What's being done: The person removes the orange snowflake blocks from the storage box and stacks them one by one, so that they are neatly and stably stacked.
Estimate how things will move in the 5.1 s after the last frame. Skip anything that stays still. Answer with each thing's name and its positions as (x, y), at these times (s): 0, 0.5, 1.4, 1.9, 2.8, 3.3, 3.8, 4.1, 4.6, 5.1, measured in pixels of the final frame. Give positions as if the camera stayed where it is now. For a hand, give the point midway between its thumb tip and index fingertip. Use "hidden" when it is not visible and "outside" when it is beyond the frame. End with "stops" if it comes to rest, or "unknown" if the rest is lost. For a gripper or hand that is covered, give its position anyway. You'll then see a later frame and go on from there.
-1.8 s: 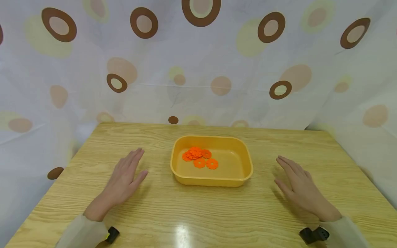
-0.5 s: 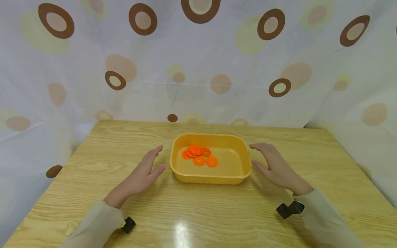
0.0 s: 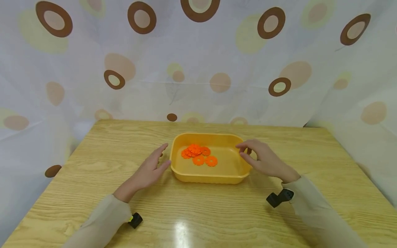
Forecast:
orange snowflake block: (212, 161) (212, 161) (212, 161) (212, 161) (212, 161) (211, 162) (211, 162) (210, 162) (210, 157) (209, 148)
right hand: (242, 150) (235, 150) (220, 143) (215, 143) (215, 156) (217, 159) (217, 158) (218, 157) (217, 153) (220, 147)

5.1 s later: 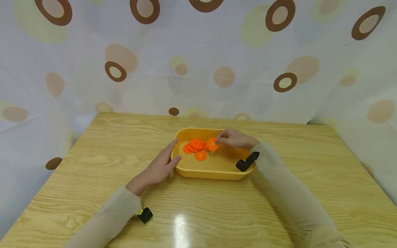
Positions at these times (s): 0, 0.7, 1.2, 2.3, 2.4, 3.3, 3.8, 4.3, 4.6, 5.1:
orange snowflake block: (212, 145) (216, 141) (225, 137) (238, 139) (239, 139) (253, 141) (263, 144) (262, 156) (263, 159) (263, 160)
right hand: (222, 143) (224, 138) (232, 135) (245, 138) (247, 138) (260, 141) (270, 144) (267, 153) stops

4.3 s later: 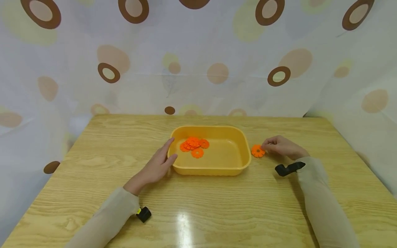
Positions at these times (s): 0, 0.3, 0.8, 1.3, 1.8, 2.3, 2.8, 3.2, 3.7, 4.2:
right hand: (263, 148) (263, 147) (263, 145) (261, 143) (258, 137) (256, 134) (252, 133) (250, 128) (241, 121) (230, 117)

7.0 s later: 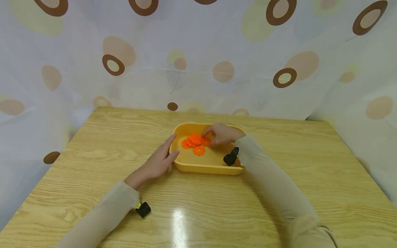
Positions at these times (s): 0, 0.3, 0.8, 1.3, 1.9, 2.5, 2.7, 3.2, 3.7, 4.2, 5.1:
orange snowflake block: (206, 143) (206, 143) (206, 144) (206, 142) (206, 137) (218, 130) (223, 127) (234, 128) (243, 130) (251, 133) (260, 148)
right hand: (210, 141) (210, 143) (211, 144) (209, 142) (210, 137) (222, 131) (226, 128) (236, 129) (245, 131) (252, 133) (261, 147)

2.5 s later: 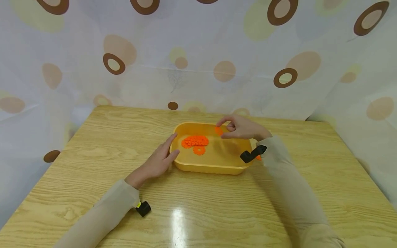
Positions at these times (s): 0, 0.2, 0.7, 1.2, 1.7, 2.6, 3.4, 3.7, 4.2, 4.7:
orange snowflake block: (219, 130) (223, 127) (234, 128) (244, 130) (252, 133) (260, 147) (260, 153) stops
right hand: (223, 131) (226, 128) (236, 129) (245, 131) (253, 133) (262, 147) (262, 154) (262, 154) (262, 152) (260, 143)

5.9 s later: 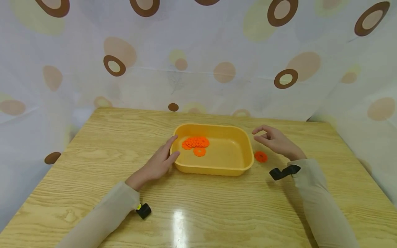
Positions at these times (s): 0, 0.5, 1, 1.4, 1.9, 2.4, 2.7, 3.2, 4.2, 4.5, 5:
right hand: (255, 135) (250, 132) (243, 127) (236, 127) (231, 126) (222, 128) (219, 130) (212, 134) (208, 141) stops

